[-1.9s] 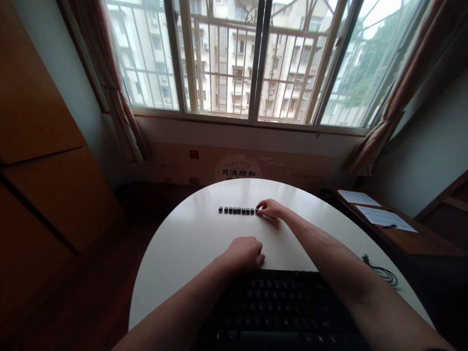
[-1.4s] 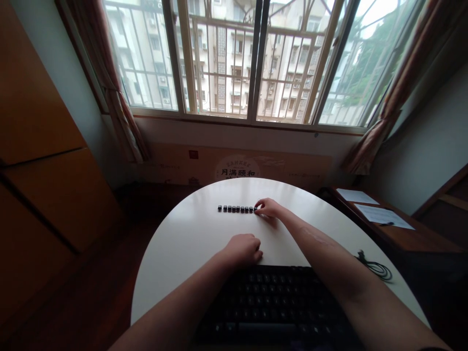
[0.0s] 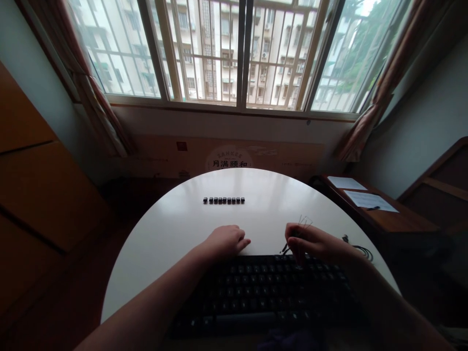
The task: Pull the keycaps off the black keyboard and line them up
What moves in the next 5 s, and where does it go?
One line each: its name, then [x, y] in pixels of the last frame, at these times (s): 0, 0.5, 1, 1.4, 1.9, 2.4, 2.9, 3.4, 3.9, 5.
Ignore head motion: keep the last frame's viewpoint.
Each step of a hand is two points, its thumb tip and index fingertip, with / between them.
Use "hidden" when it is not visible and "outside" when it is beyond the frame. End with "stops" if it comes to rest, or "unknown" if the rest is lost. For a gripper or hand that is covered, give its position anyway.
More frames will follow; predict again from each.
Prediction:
wire keycap puller: [295, 235] [287, 236] [287, 244] [290, 246] [313, 226] [291, 258] [292, 250] [282, 251] hidden hidden
black keycap: hidden hidden hidden [277, 255] [290, 238] [262, 247] [262, 243] [260, 242] [257, 207] [247, 200]
left hand: [251, 242]/[239, 249] [256, 258]/[243, 259] [256, 259]/[242, 258] [257, 259]/[242, 258] [256, 260]/[241, 257] [264, 250]/[259, 250] [264, 248]/[263, 248] [266, 249]/[260, 251] [258, 257]/[241, 260] [256, 265]/[242, 260]
right hand: [287, 243]/[290, 247] [279, 244]/[283, 247] [281, 258]/[284, 261] [276, 253]/[285, 263] [295, 222]/[305, 240] [277, 263]/[280, 269] [281, 237]/[265, 233] [267, 251]/[257, 243] [256, 209]/[256, 208] [249, 200]/[247, 195]

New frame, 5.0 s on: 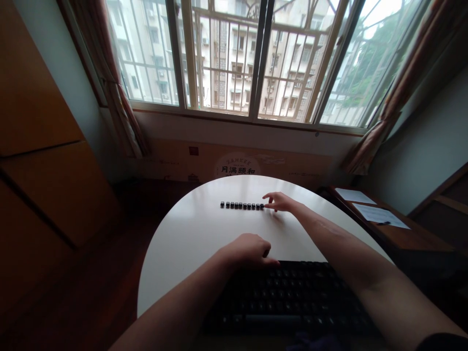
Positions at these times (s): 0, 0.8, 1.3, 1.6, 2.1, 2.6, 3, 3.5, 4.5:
wire keycap puller: hidden [339, 249] [327, 249] [322, 247] [323, 253] [324, 254] [323, 256] [325, 254] [325, 275]
black keycap: hidden hidden hidden hidden hidden hidden hidden [309, 260] [296, 255]
left hand: [280, 266]/[263, 262] [280, 265]/[263, 261] [281, 263]/[264, 258] [280, 264]/[264, 258] [280, 264]/[264, 259] [280, 263]/[263, 258] [281, 263]/[263, 258] [280, 263]/[263, 259] [295, 267]/[279, 256]
right hand: [265, 205]/[263, 200] [331, 244]/[328, 250] [317, 248]/[316, 254] [314, 245]/[313, 251] [316, 250]/[314, 259] [316, 252]/[313, 260] [313, 254]/[310, 261] [317, 250]/[315, 259] [317, 275]/[309, 277]

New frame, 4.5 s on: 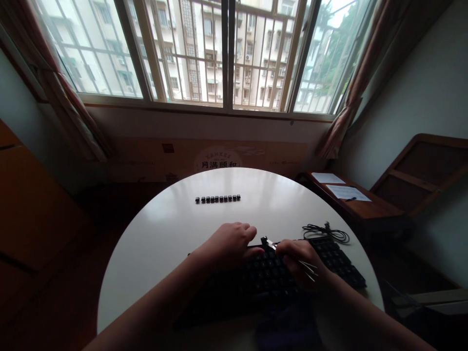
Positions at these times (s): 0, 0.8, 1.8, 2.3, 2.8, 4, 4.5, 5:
wire keycap puller: [289, 255] [297, 243] hidden hidden hidden [309, 229] [300, 228] [295, 231]
black keycap: [264, 241] [257, 239] [262, 204] [243, 197] stops
left hand: [263, 252]/[250, 245] [261, 244]/[254, 241] [252, 239]/[244, 244] [251, 243]/[242, 248] stops
right hand: [282, 257]/[276, 260] [295, 243]/[278, 232] [263, 207]/[260, 205] [241, 198]/[241, 197] [242, 198]/[242, 197] [300, 226]/[301, 233] [295, 224]/[294, 233] [287, 226]/[289, 238]

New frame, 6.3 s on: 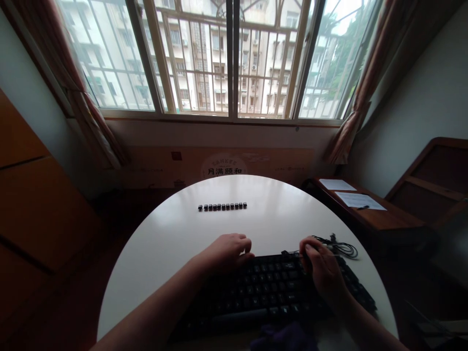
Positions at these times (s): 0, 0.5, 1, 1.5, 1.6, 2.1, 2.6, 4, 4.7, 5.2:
wire keycap puller: [308, 254] [304, 284] [295, 275] [271, 253] [270, 245] hidden hidden hidden [302, 247] [309, 241]
black keycap: [284, 254] [271, 269] [262, 253] [255, 240] [256, 236] [253, 206] [249, 207] stops
left hand: [252, 257]/[245, 259] [268, 271]/[259, 261] [261, 256]/[260, 262] [258, 245]/[260, 251] [255, 239]/[255, 248] [250, 251]/[240, 259] stops
right hand: [304, 245]/[302, 256] [290, 276]/[291, 295] [287, 273]/[282, 280] [260, 251]/[250, 244] [260, 241]/[252, 236] [251, 208]/[251, 207] [249, 206]/[248, 205] unknown

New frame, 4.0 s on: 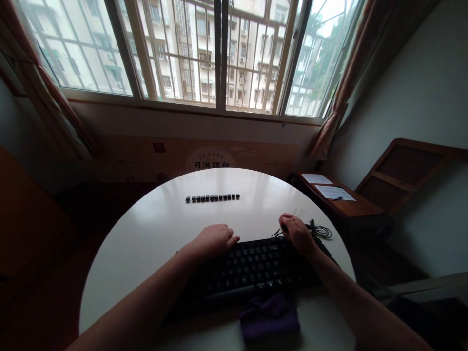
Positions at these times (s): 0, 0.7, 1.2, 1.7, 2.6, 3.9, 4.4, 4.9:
wire keycap puller: hidden [286, 231] [292, 225] [246, 209] [240, 204] hidden hidden [271, 183]
black keycap: hidden hidden [273, 233] [233, 215] [227, 207] [242, 196] stops
left hand: [239, 238]/[230, 247] [240, 237]/[230, 246] [240, 237]/[230, 246] [239, 215]/[238, 226] [229, 206]/[232, 212] [243, 247]/[243, 247] stops

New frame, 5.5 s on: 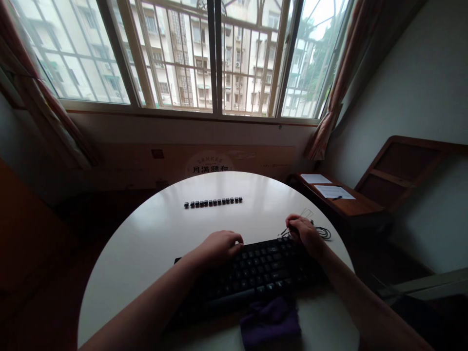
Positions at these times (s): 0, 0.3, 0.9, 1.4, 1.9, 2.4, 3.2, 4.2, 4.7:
wire keycap puller: [294, 225] [294, 226] [291, 233] [300, 225] [273, 236] [244, 212] [241, 212] hidden hidden
black keycap: hidden hidden hidden [283, 232] [254, 237] [234, 218] [230, 214] [245, 200] [244, 200]
left hand: [243, 247]/[243, 250] [242, 247]/[243, 249] [242, 246]/[244, 248] [242, 246]/[243, 249] [246, 237]/[248, 230] [235, 220]/[237, 223] [229, 211]/[228, 202] [242, 240]/[238, 253] [242, 239]/[238, 253]
right hand: [287, 220]/[284, 226] [286, 223]/[285, 229] [285, 231]/[284, 238] [295, 221]/[293, 226] [264, 239]/[262, 244] [234, 209]/[238, 222] [230, 221]/[228, 219] [244, 202]/[244, 201] [242, 201]/[242, 199]

